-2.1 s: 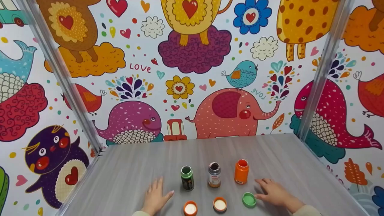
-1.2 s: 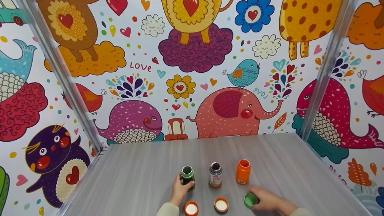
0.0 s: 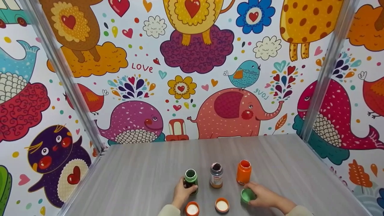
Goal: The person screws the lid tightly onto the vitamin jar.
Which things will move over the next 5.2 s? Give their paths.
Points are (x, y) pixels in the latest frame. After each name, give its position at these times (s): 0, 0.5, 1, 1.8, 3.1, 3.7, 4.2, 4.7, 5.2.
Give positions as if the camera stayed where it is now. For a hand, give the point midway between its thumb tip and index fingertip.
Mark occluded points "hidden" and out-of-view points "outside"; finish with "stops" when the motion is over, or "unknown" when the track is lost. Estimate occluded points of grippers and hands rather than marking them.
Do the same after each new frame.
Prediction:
dark green vitamin jar: (191, 181) (197, 186) (200, 188) stops
green lid: (248, 195) (233, 184) (218, 182) (202, 178) (200, 181) (199, 180) (197, 179) (200, 179) (199, 182)
left hand: (192, 184) (199, 190) stops
right hand: (245, 199) (231, 188) (216, 184) (199, 180) (197, 186) (196, 186) (196, 184) (197, 179) (199, 185)

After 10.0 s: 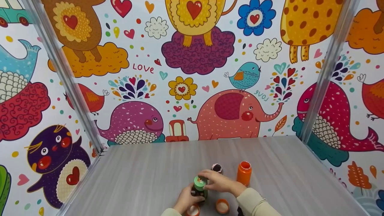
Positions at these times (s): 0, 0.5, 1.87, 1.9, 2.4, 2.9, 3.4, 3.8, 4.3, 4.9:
dark green vitamin jar: (200, 191) (199, 192) (186, 182) stops
green lid: (200, 181) (201, 181) (185, 171) stops
left hand: (202, 194) (202, 194) (187, 184) (186, 184) (184, 184) (183, 182) (192, 162) (208, 174) (212, 180) (215, 178)
right hand: (199, 184) (200, 184) (225, 204) (225, 204) (222, 209) (221, 209) (219, 211) (220, 211) (226, 212) (227, 214)

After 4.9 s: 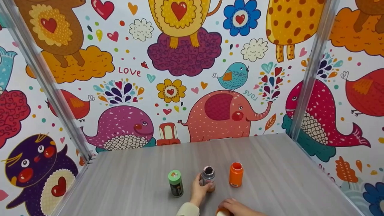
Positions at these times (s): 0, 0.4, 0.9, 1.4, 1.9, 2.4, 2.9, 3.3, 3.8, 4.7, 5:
gray vitamin jar with white label: (208, 178) (208, 178) (208, 178) (207, 182) (205, 190) (205, 197) stops
gray lid with orange interior: (222, 212) (222, 213) (222, 213) (223, 213) (224, 212) (224, 207) (224, 205) (223, 196) (219, 188) (212, 183) (207, 186)
left hand: (207, 181) (208, 181) (208, 182) (207, 186) (206, 194) (205, 201) (205, 205) stops
right hand: outside outside outside outside (220, 215) (222, 212) (222, 209) (221, 202) (218, 193) (210, 187) (205, 190)

